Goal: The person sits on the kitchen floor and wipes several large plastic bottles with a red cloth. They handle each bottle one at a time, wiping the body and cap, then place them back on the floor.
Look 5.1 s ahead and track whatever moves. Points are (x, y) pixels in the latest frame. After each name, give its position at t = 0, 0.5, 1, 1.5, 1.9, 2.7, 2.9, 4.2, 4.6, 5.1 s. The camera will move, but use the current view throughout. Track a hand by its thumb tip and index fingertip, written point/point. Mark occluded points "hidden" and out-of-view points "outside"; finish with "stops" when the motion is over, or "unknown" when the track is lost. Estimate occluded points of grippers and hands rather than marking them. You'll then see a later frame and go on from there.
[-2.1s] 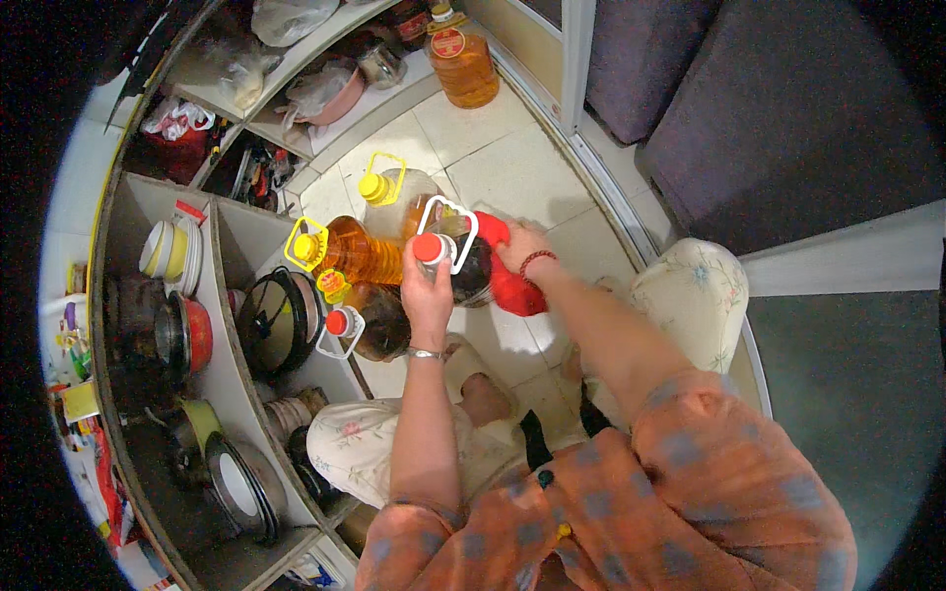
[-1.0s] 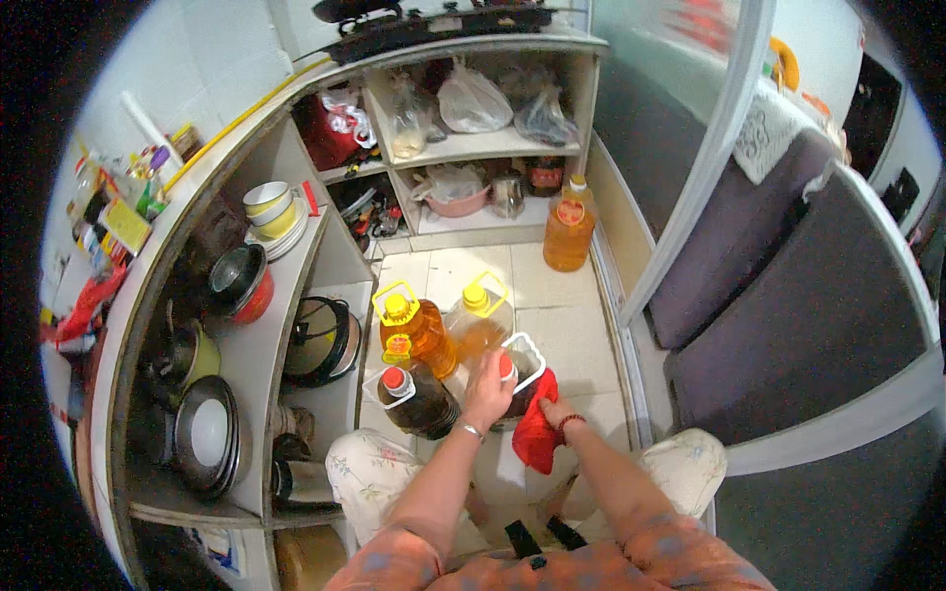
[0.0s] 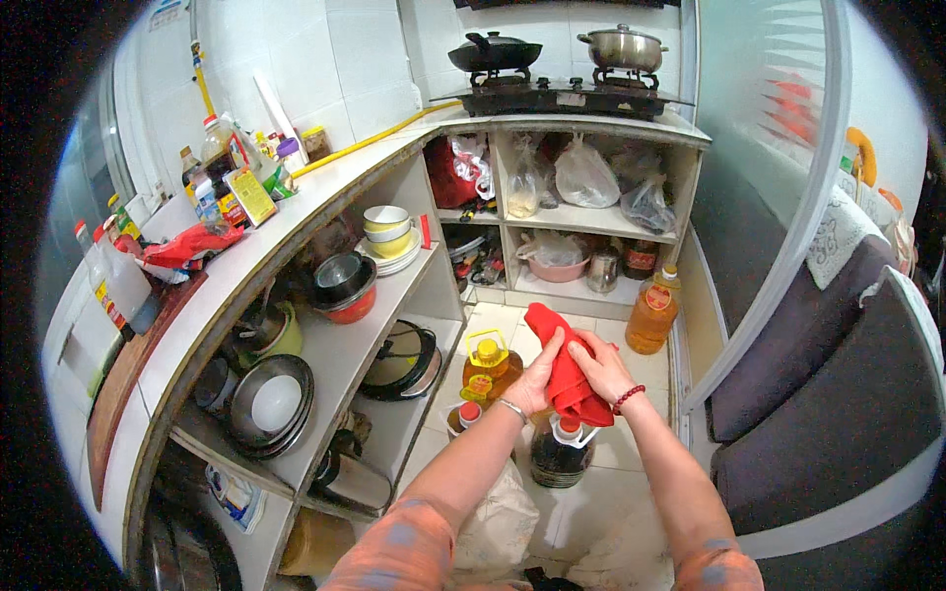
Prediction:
red cloth: (571, 372) (563, 347) (574, 340) (549, 355) (545, 389) (570, 393) (563, 399) (536, 380) (548, 390) (541, 460)
large clear bottle of dark liquid with red cap and white handle: (560, 451) (560, 451) (560, 451) (560, 451) (560, 451) (560, 451) (560, 451) (553, 450) (578, 449) (581, 450)
left hand: (558, 329)/(587, 340) (546, 326)/(565, 328) (540, 329)/(543, 321) (498, 361)/(524, 363) (517, 340)/(542, 340) (520, 381)/(538, 375) (513, 362)/(522, 353) (523, 373)/(513, 358) (553, 394)/(541, 378) (559, 445)/(554, 447)
right hand: (573, 343)/(574, 330) (590, 327)/(579, 330) (627, 313)/(625, 305) (592, 288)/(563, 282) (588, 370)/(575, 359) (610, 372)/(613, 357) (620, 379)/(632, 373) (551, 424)/(556, 412) (614, 432)/(613, 423) (620, 437)/(617, 430)

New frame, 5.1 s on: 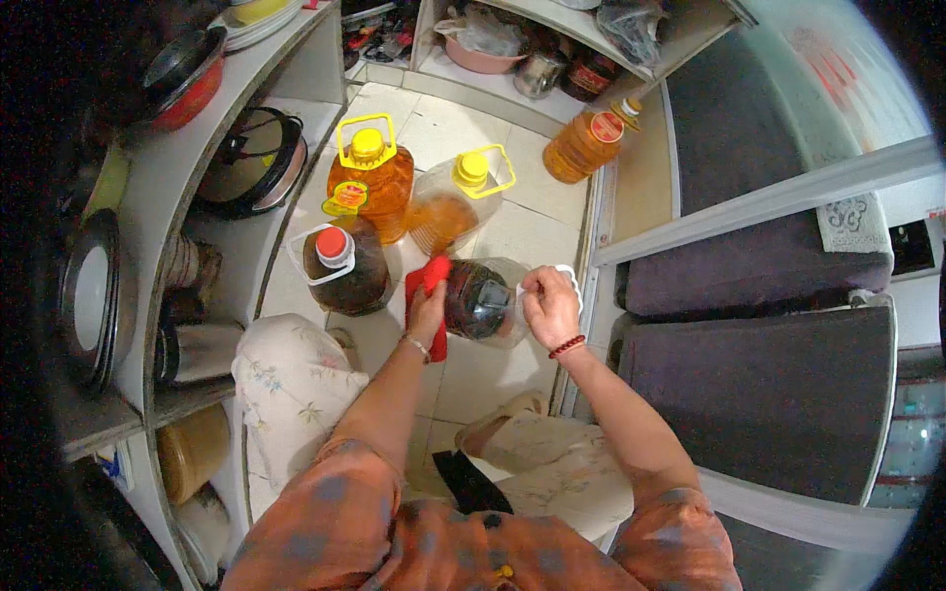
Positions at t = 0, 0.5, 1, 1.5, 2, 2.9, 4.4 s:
red cloth: (427, 295) (477, 276) (437, 288) (459, 291) (462, 293) (479, 300) (451, 346)
large clear bottle of dark liquid with red cap and white handle: (485, 301) (505, 316) (490, 311) (503, 314) (499, 318) (506, 353) (495, 344)
left hand: (452, 281)/(443, 279) (499, 298)/(484, 274) (451, 291)/(440, 282) (466, 296)/(460, 288) (469, 294)/(468, 289) (505, 312)/(498, 298) (446, 319)/(458, 324)
right hand: (537, 296)/(535, 287) (549, 300)/(549, 291) (507, 330)/(521, 299) (516, 330)/(546, 309) (507, 354)/(515, 304) (517, 336)/(523, 316) (513, 311)/(505, 318)

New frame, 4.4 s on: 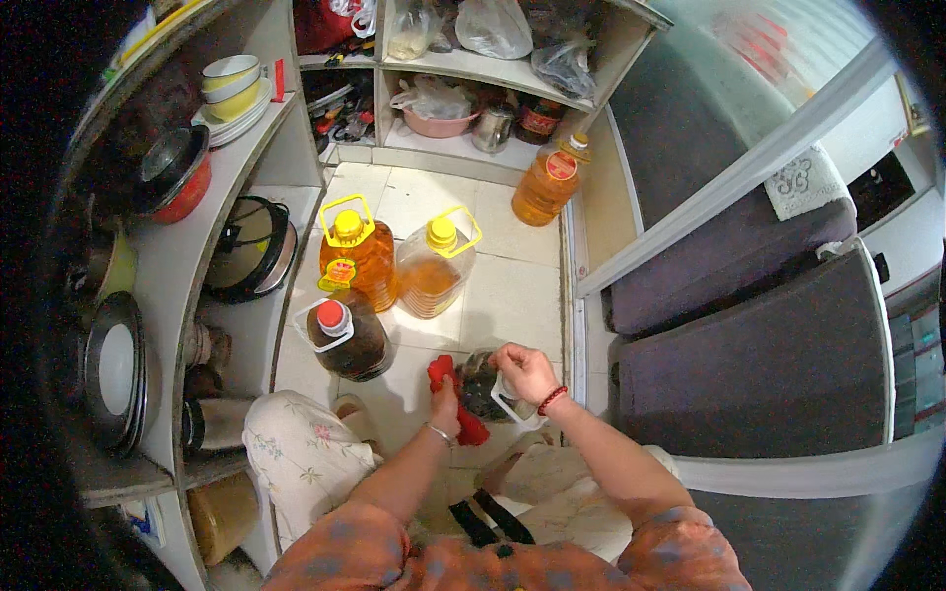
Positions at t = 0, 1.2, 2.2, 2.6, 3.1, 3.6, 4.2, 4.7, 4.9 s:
red cloth: (455, 399) (487, 305) (465, 344) (483, 323) (460, 336) (485, 310) (522, 330) (547, 321) (545, 313)
large clear bottle of dark liquid with red cap and white handle: (491, 387) (491, 359) (502, 368) (514, 374) (497, 360) (514, 361) (484, 369) (506, 362) (507, 375)
left hand: (446, 374)/(459, 377) (475, 312)/(482, 314) (476, 371)/(466, 357) (492, 348)/(487, 339) (461, 356)/(462, 358) (462, 315)/(478, 304) (516, 352)/(513, 329) (517, 363)/(512, 324) (524, 355)/(526, 326)
right hand: (501, 354)/(496, 362) (526, 314)/(515, 328) (524, 308)/(514, 322) (523, 309)/(513, 318) (518, 307)/(507, 321) (510, 310)/(512, 289) (534, 334)/(543, 294) (554, 310)/(554, 303) (552, 304)/(550, 295)

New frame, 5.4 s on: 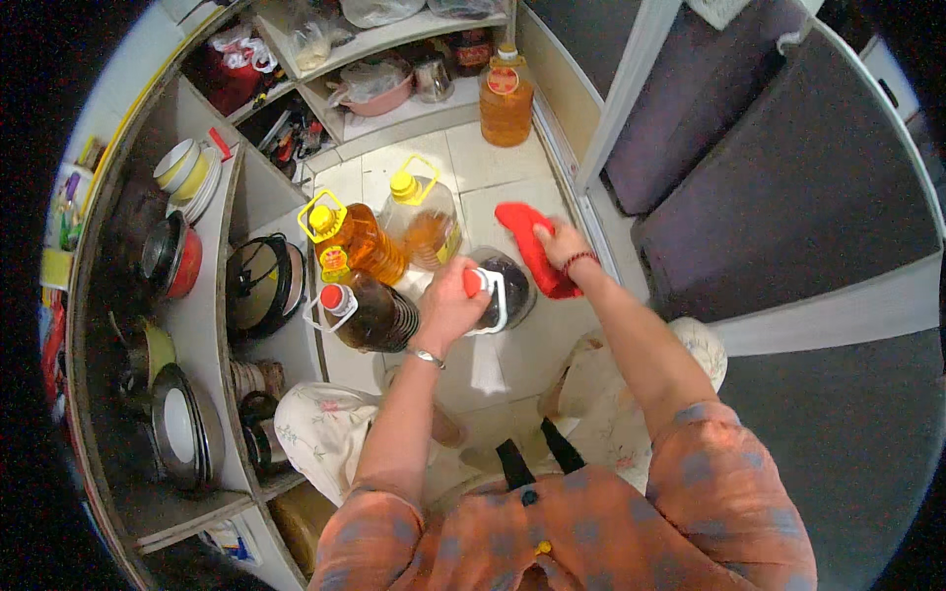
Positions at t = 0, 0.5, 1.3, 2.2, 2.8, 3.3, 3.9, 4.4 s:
red cloth: (535, 248) (503, 292) (488, 284) (466, 266) (488, 281) (474, 286) (471, 285) (465, 290)
large clear bottle of dark liquid with red cap and white handle: (497, 291) (459, 309) (451, 308) (477, 308) (470, 309) (465, 318) (456, 323) (449, 314)
left hand: (481, 292)/(473, 269) (428, 324)/(421, 310) (424, 314)/(415, 302) (449, 320)/(444, 293) (453, 321)/(444, 300) (453, 325)/(444, 310) (444, 320)/(435, 308) (429, 307)/(424, 291)
right hand: (533, 230)/(543, 223) (501, 282)/(515, 272) (491, 284)/(507, 272) (453, 284)/(473, 257) (487, 270)/(505, 261) (478, 274)/(492, 255) (474, 274)/(489, 254) (467, 282)/(483, 259)

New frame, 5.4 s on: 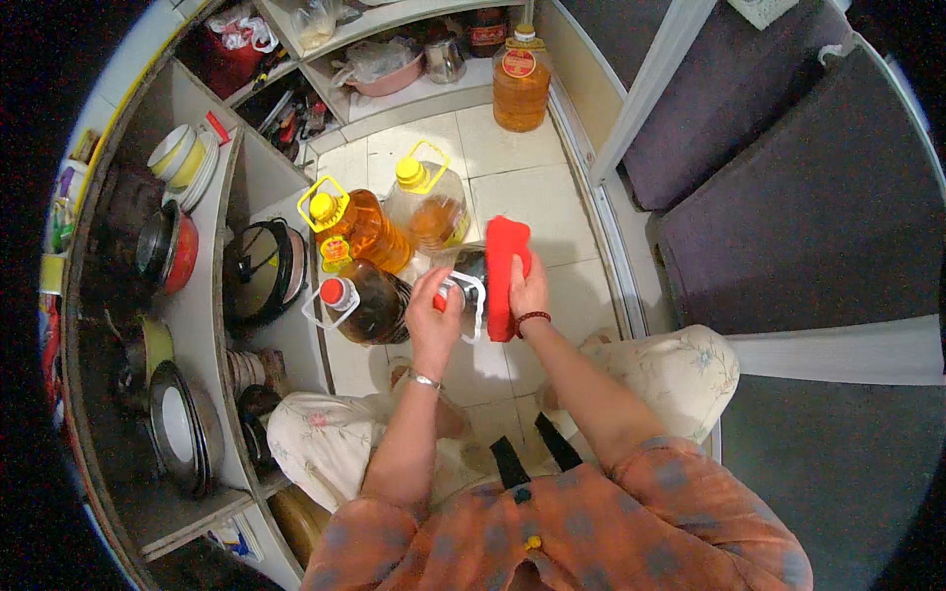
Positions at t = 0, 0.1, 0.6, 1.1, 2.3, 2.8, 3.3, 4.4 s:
red cloth: (504, 273) (514, 285) (487, 268) (466, 271) (463, 269) (470, 263) (529, 283) (490, 298)
large clear bottle of dark liquid with red cap and white handle: (469, 284) (474, 279) (456, 280) (446, 288) (435, 300) (442, 293) (450, 286) (443, 298)
left hand: (454, 288)/(447, 271) (453, 283)/(445, 264) (444, 281)/(424, 260) (434, 288)/(423, 268) (439, 313)/(423, 294) (442, 313)/(423, 294) (441, 305)/(415, 285) (455, 303)/(425, 293)
right hand: (514, 259)/(526, 249) (522, 266)/(531, 262) (493, 259)/(510, 238) (471, 269)/(485, 234) (460, 250)/(467, 227) (465, 243)/(477, 223) (523, 260)/(525, 265) (488, 271)/(496, 268)

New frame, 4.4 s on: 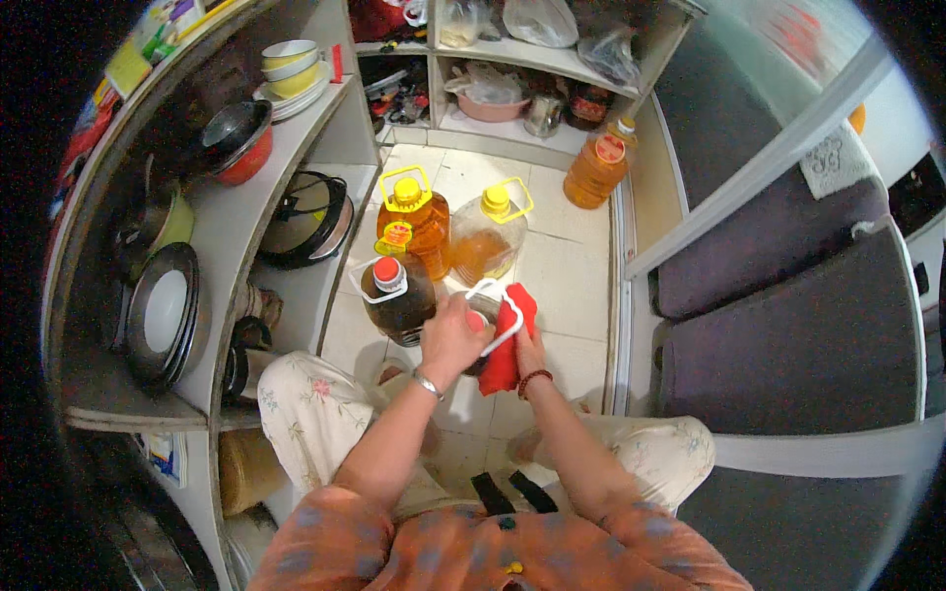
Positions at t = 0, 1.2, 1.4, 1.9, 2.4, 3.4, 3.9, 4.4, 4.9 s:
red cloth: (508, 340) (520, 368) (525, 362) (506, 344) (499, 327) (512, 334) (510, 344) (508, 372) (512, 337)
left hand: (490, 331)/(465, 311) (506, 317)/(484, 295) (502, 306)/(484, 283) (493, 307)/(481, 292) (487, 305)/(480, 293) (492, 304)/(486, 299) stops
right hand: (520, 316)/(522, 316) (522, 341)/(525, 344) (532, 339)/(532, 339) (513, 333)/(523, 317) (502, 310)/(515, 295) (514, 304)/(515, 296) (521, 313)/(521, 309) (525, 336)/(511, 337) (523, 304)/(510, 305)

